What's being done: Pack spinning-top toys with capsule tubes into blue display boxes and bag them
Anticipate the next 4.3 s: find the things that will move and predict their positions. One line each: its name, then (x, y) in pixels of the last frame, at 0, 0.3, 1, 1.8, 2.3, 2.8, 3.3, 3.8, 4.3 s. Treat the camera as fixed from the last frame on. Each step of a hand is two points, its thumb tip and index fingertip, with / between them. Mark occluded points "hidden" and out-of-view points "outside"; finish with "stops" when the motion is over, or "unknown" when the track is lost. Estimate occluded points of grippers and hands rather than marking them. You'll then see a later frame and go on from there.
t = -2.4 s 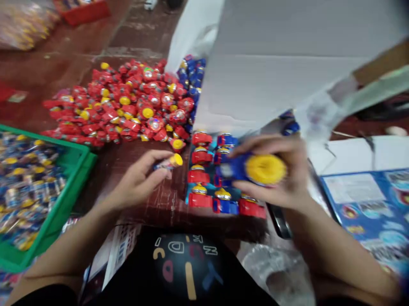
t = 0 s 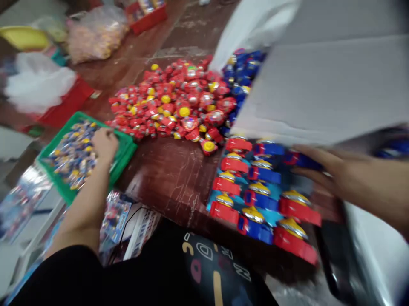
blue spinning-top toy: (328, 156) (309, 156) (309, 156) (309, 156) (309, 156) (309, 156) (309, 156) (309, 156) hidden
blue spinning-top toy: hidden hidden outside outside outside outside (320, 185) (304, 177) hidden
capsule tube with yellow cap: hidden hidden (210, 140) (291, 161) (303, 202) (309, 177) hidden hidden hidden

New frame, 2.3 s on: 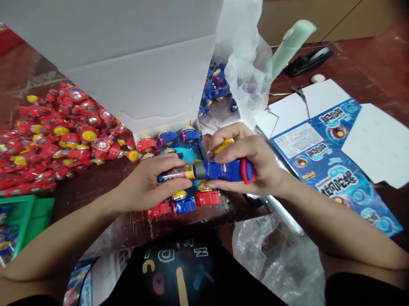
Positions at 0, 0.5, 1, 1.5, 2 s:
blue spinning-top toy: (227, 169) (212, 139) (196, 153) (189, 151) hidden
capsule tube with yellow cap: (177, 174) (177, 154) hidden hidden hidden
left hand: (191, 181)/(186, 178) (186, 163)/(182, 139) (183, 141)/(192, 135) (89, 127)/(84, 109) (123, 188)/(126, 184)
right hand: (207, 189)/(215, 166) (227, 150)/(221, 118) (217, 157)/(196, 152) (199, 176)/(192, 161) (237, 177)/(226, 176)

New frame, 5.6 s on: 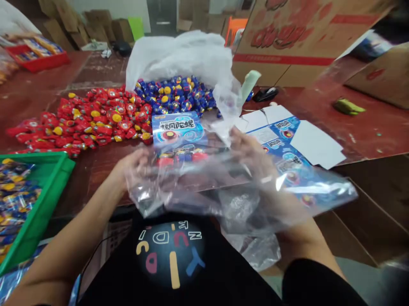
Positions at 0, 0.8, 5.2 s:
blue display box: (180, 143) (180, 143) (185, 124)
clear plastic bag: (236, 187) (244, 224) (192, 114)
left hand: (151, 162)/(151, 170) (155, 214)/(154, 216) (127, 102)/(133, 78)
right hand: (227, 151)/(223, 160) (225, 213)/(228, 217) (258, 10)/(253, 63)

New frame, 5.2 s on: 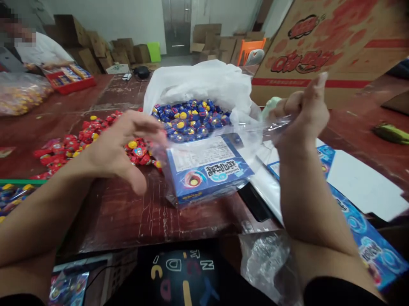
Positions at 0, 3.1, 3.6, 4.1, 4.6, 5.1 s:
blue display box: (208, 168) (198, 168) (193, 183) (185, 202) (189, 195) (188, 196)
clear plastic bag: (217, 162) (198, 167) (193, 184) (186, 206) (189, 198) (188, 199)
left hand: (153, 176)/(159, 139) (163, 155)/(175, 158) unknown

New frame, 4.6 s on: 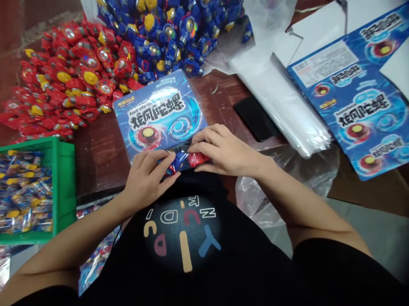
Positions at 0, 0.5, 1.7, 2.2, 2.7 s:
blue display box: (163, 123) (161, 124) (172, 123) (173, 123) (180, 114)
clear plastic bag: (164, 128) (163, 127) (173, 126) (175, 126) (183, 120)
left hand: (175, 171)/(178, 155) (154, 183)/(128, 140) (175, 179)/(189, 159) (171, 170)/(159, 146) (163, 167)/(126, 127)
right hand: (195, 176)/(188, 152) (174, 173)/(170, 161) (204, 171)/(202, 156) (174, 172)/(175, 155) (241, 156)/(254, 125)

